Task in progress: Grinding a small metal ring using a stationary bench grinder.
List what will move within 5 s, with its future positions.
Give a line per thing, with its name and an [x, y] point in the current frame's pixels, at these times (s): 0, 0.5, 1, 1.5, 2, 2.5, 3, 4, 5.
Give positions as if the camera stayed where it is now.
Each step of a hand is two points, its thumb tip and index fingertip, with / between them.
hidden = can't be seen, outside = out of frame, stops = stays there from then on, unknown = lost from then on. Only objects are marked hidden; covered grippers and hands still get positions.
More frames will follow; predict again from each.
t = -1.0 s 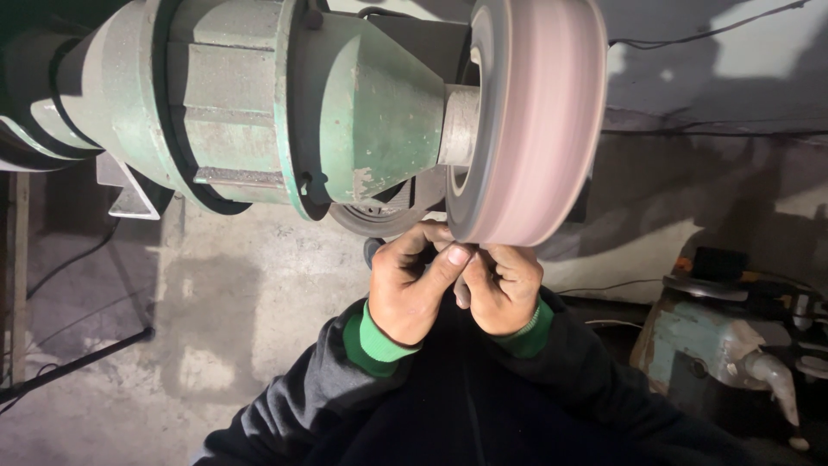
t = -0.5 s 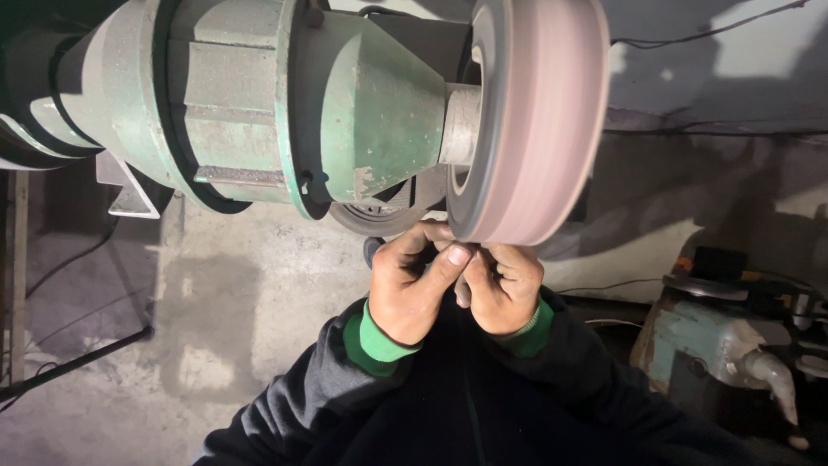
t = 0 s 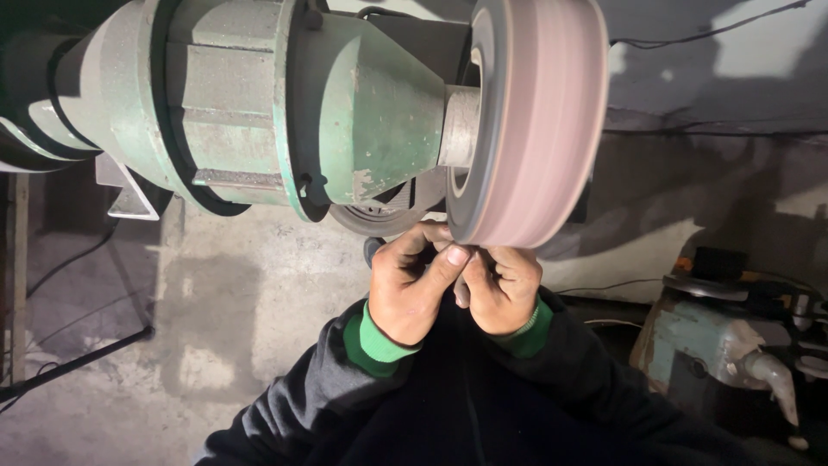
small metal ring: [471, 246] [470, 247] [470, 248] [469, 248] [469, 248] [469, 247] [467, 245] [464, 241] [457, 234]

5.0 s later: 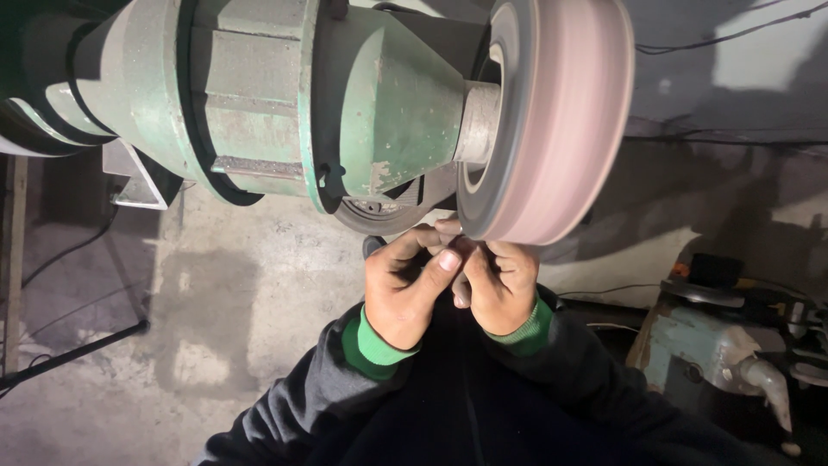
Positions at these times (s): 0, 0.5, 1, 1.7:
left hand: [452, 257]/[460, 246] [434, 250]/[447, 240] [426, 245]/[443, 247] [420, 244]/[442, 247]

